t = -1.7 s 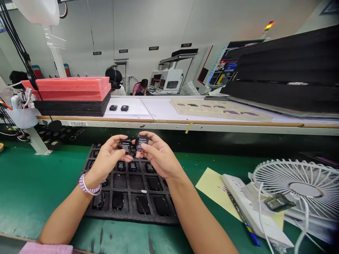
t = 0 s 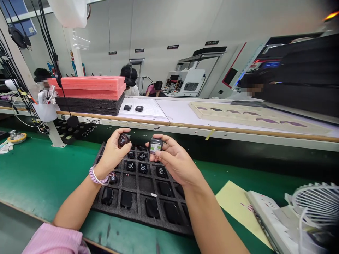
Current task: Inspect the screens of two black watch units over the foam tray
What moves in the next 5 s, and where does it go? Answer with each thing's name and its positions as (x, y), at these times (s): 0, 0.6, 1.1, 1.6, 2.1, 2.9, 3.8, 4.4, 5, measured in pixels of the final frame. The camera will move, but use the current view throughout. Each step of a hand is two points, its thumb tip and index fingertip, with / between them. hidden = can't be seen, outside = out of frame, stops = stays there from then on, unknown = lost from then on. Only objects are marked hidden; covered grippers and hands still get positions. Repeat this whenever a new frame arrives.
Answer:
black square smartwatch unit: (124, 140) (124, 140) (124, 140) (123, 140) (122, 139) (120, 134) (115, 135) stops
left hand: (131, 143)/(130, 131) (130, 144)/(129, 132) (129, 144)/(129, 132) (128, 144)/(129, 132) (128, 142)/(127, 130) (121, 137)/(122, 125) (121, 138)/(119, 126) stops
right hand: (153, 150)/(153, 137) (152, 151)/(153, 137) (152, 152)/(153, 137) (151, 151)/(152, 138) (150, 151)/(152, 138) (155, 140)/(153, 134) (152, 144)/(151, 136) (153, 144)/(153, 136) (149, 147)/(150, 140)

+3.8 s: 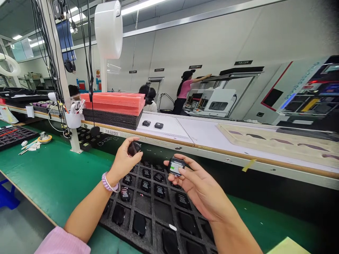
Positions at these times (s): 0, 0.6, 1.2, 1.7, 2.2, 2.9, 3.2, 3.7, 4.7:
black square smartwatch unit: (134, 149) (137, 151) (137, 150) (134, 149) (134, 148) (136, 149) (136, 149) (138, 150) (157, 161)
left hand: (141, 153)/(139, 140) (142, 156)/(143, 142) (141, 155)/(141, 141) (139, 154)/(139, 139) (139, 153)/(141, 140) (142, 153)/(142, 141) (143, 154)/(142, 140) (144, 155)/(145, 143) (159, 169)/(158, 154)
right hand: (177, 165)/(174, 156) (177, 165)/(176, 157) (172, 168)/(173, 160) (173, 169)/(173, 158) (177, 166)/(175, 157) (182, 163)/(178, 157) (182, 164)/(177, 157) (180, 164)/(175, 158) (173, 171)/(174, 157)

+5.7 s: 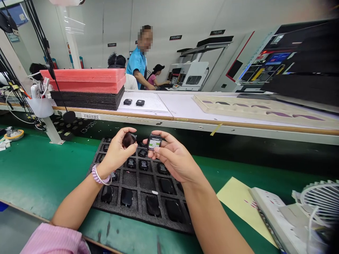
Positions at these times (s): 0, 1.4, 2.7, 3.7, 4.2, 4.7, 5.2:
black square smartwatch unit: (129, 140) (128, 140) (137, 139) (130, 140) (129, 140) stops
right hand: (151, 147)/(152, 134) (152, 147)/(151, 134) (152, 147)/(152, 134) (150, 149)/(149, 135) (150, 148)/(150, 134) (149, 148)/(150, 135) (158, 147)/(157, 131)

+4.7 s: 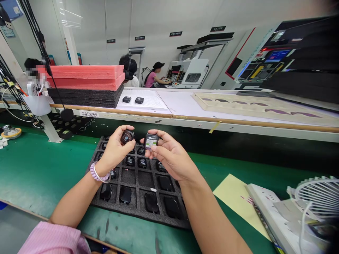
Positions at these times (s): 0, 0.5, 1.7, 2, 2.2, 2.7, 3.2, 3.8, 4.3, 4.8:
black square smartwatch unit: (127, 138) (125, 136) (125, 135) (124, 135) (124, 135) (124, 135) (130, 135) (134, 137) stops
black square smartwatch unit: (151, 142) (157, 137) stops
left hand: (134, 141)/(133, 130) (133, 140)/(131, 128) (132, 138)/(130, 127) (132, 139)/(130, 127) (131, 139)/(130, 128) (131, 138)/(130, 128) (134, 140)/(130, 123) (135, 142)/(133, 128) stops
right hand: (148, 146)/(148, 133) (157, 145)/(156, 128) (157, 144)/(155, 129) (157, 145)/(156, 129) (157, 145)/(155, 129) (157, 146)/(155, 129) (155, 143)/(155, 129) (159, 133)/(154, 130) stops

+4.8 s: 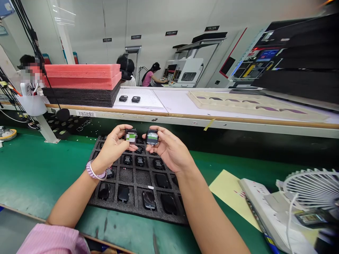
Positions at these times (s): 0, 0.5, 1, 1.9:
right hand: (155, 131)/(150, 129) (149, 136)/(149, 130) (147, 138)/(148, 131) (147, 143)/(147, 132)

